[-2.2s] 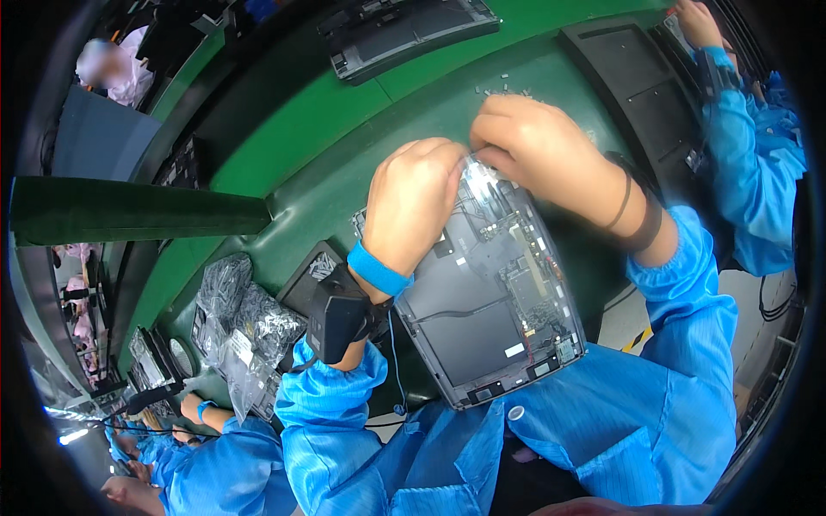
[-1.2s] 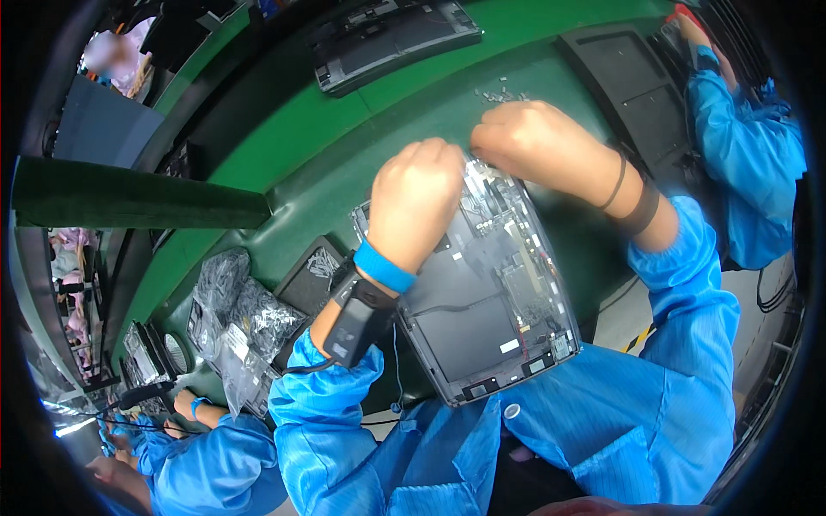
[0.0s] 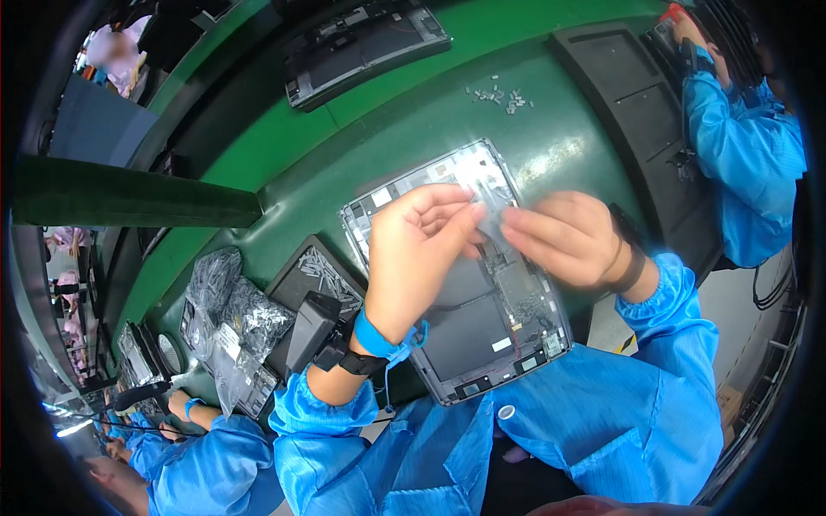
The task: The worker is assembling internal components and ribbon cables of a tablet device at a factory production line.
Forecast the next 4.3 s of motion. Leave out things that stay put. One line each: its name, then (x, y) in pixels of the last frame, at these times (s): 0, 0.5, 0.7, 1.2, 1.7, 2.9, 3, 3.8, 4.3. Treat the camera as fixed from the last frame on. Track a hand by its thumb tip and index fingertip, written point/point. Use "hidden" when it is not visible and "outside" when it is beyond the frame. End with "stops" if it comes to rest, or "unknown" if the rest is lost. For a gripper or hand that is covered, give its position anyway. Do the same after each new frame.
small grey cover plate: (492, 217) (477, 166) stops
left hand: (478, 205)/(476, 186) (439, 153)/(440, 132) (446, 160)/(452, 142) (446, 162)/(457, 143) (448, 166)/(453, 149) (451, 159)/(460, 142) (451, 160)/(460, 142) (446, 164)/(458, 143) (417, 333)/(394, 293)
right hand: (526, 240)/(512, 225) (502, 197)/(496, 179) (499, 194)/(491, 179) (507, 202)/(490, 181) (510, 202)/(488, 181) (518, 203)/(500, 182) (517, 205)/(500, 184) (531, 209)/(490, 180) (532, 255)/(519, 207)

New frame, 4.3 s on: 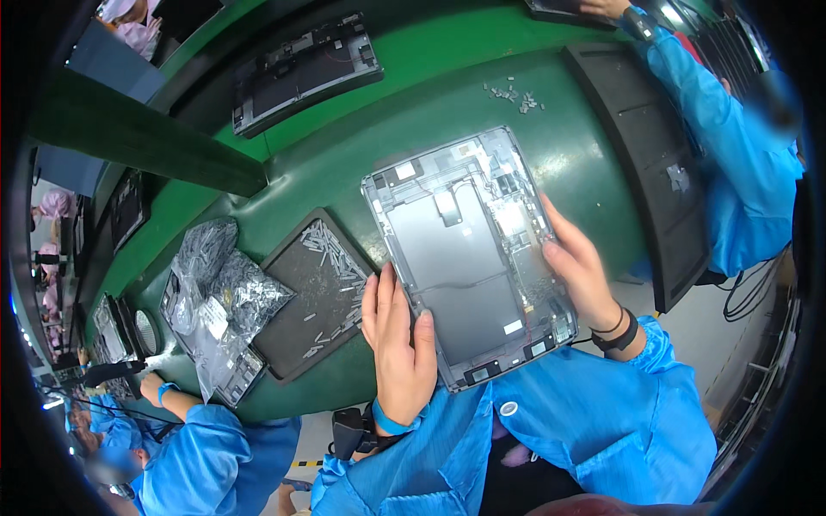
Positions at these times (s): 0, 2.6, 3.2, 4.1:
open grey tablet chassis with red wire: hidden (393, 27) (490, 253) (476, 258)
left hand: (425, 319)/(404, 277) (313, 65)/(306, 72) (451, 322)/(418, 277) (340, 314)/(338, 302)
right hand: (544, 247)/(532, 202) (493, 15)/(487, 6) (575, 247)/(565, 178) (557, 213)/(533, 192)

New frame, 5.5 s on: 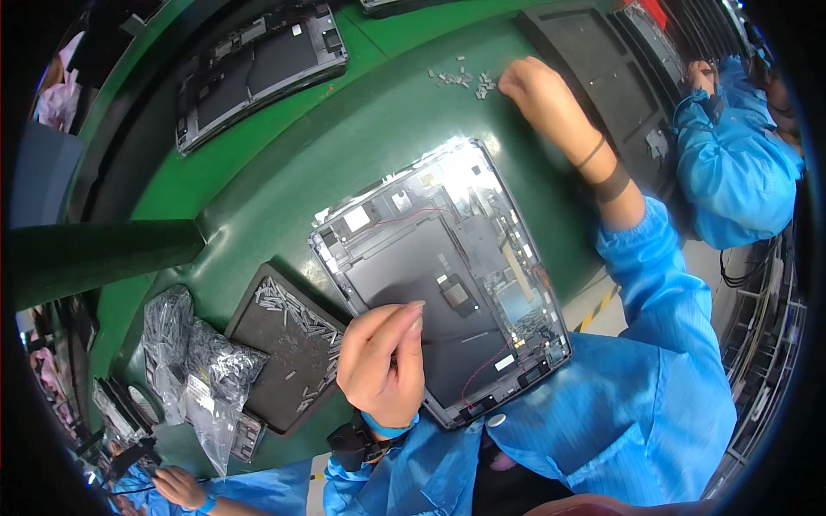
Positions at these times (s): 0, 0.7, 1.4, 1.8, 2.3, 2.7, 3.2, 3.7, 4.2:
left hand: (403, 320)/(406, 304) (408, 314)/(412, 299) (411, 316)/(414, 301) (417, 318)/(416, 301) (413, 316)/(414, 300) (422, 314)/(422, 302) unknown
right hand: (507, 86)/(508, 82) (515, 86)/(518, 82) (481, 160)/(485, 154) (488, 143)/(483, 129) (502, 163)/(504, 156) (494, 154)/(493, 144) (490, 156)/(504, 156) (489, 154)/(490, 147) (463, 285)/(452, 275)

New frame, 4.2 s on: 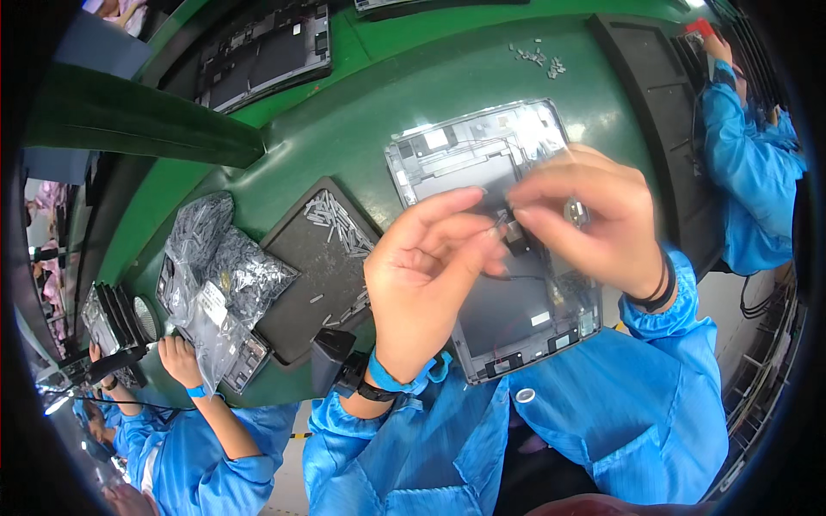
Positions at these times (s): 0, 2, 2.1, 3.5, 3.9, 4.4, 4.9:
small grey cover plate: (542, 191) (542, 191) (542, 191) (558, 211) (562, 197) (560, 209) (552, 207)
left hand: (484, 237)/(468, 186) (503, 121)/(507, 108) (500, 119)/(504, 103) (542, 213)/(541, 194) (546, 212)/(547, 190) (540, 219)/(544, 198) (543, 221)/(537, 201)
right hand: (528, 212)/(521, 197) (547, 125)/(550, 110) (555, 135)/(553, 113) (577, 217)/(581, 188) (573, 210)/(575, 188) (567, 217)/(575, 201) (564, 218)/(575, 191)

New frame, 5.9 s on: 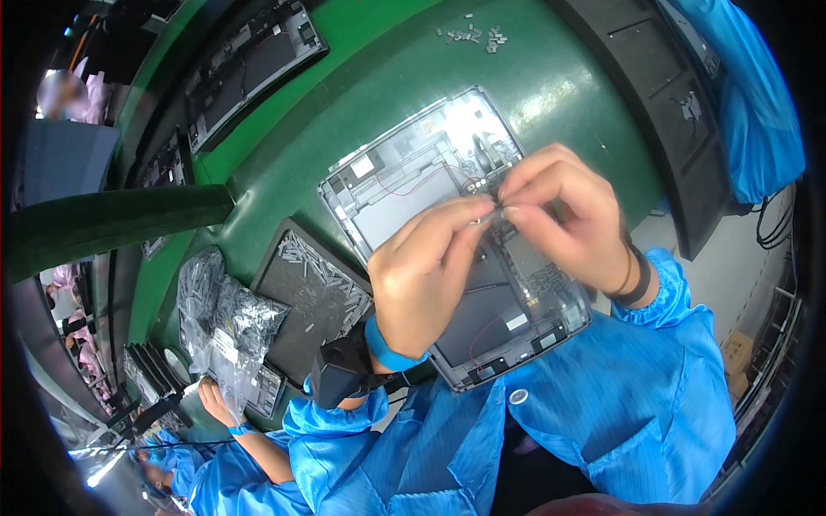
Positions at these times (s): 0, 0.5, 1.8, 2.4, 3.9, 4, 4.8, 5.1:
small grey cover plate: (497, 199) (499, 198) (463, 205) (464, 209) (466, 204) (466, 204) (479, 194) (479, 191)
left hand: (479, 223)/(479, 203) (477, 218)/(479, 199) (452, 213)/(439, 203) (454, 216)/(443, 207) (456, 214)/(448, 203) (456, 214)/(449, 203) (449, 196)/(444, 169) (455, 168)/(466, 153)
right hand: (505, 217)/(515, 205) (505, 216)/(515, 209) (475, 215)/(465, 194) (474, 213)/(480, 206) (478, 215)/(479, 203) (479, 215)/(480, 204) (519, 193)/(510, 169) (532, 213)/(505, 194)

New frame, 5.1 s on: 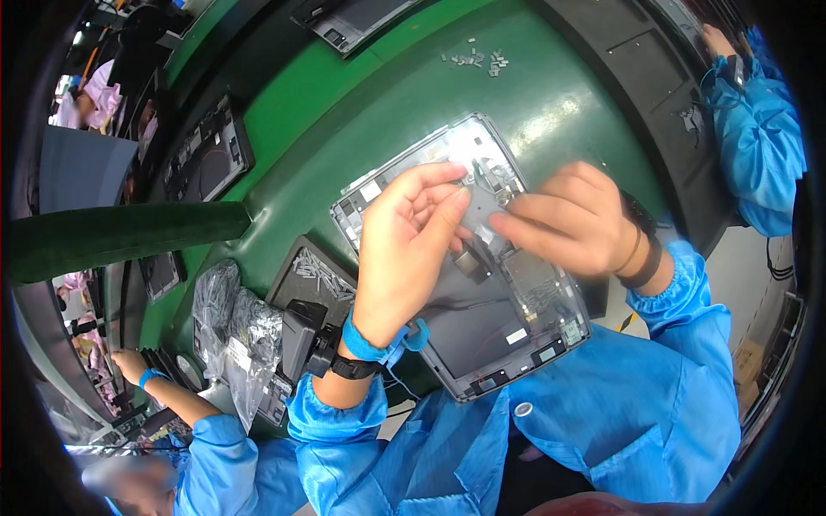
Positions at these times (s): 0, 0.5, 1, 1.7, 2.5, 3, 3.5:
small grey cover plate: (480, 213) (473, 146) (465, 144) (469, 137) (473, 141) stops
left hand: (457, 192)/(467, 177) (441, 144)/(442, 124) (440, 142)/(442, 126) (439, 137)/(442, 123) (403, 283)/(347, 242) (411, 281)/(350, 242) (414, 304)/(376, 263)
right hand: (531, 233)/(503, 216) (511, 176)/(500, 155) (511, 181)/(496, 158) (522, 171)/(505, 152) (500, 154)/(490, 119) (507, 152)/(489, 120) (513, 157)/(497, 121)

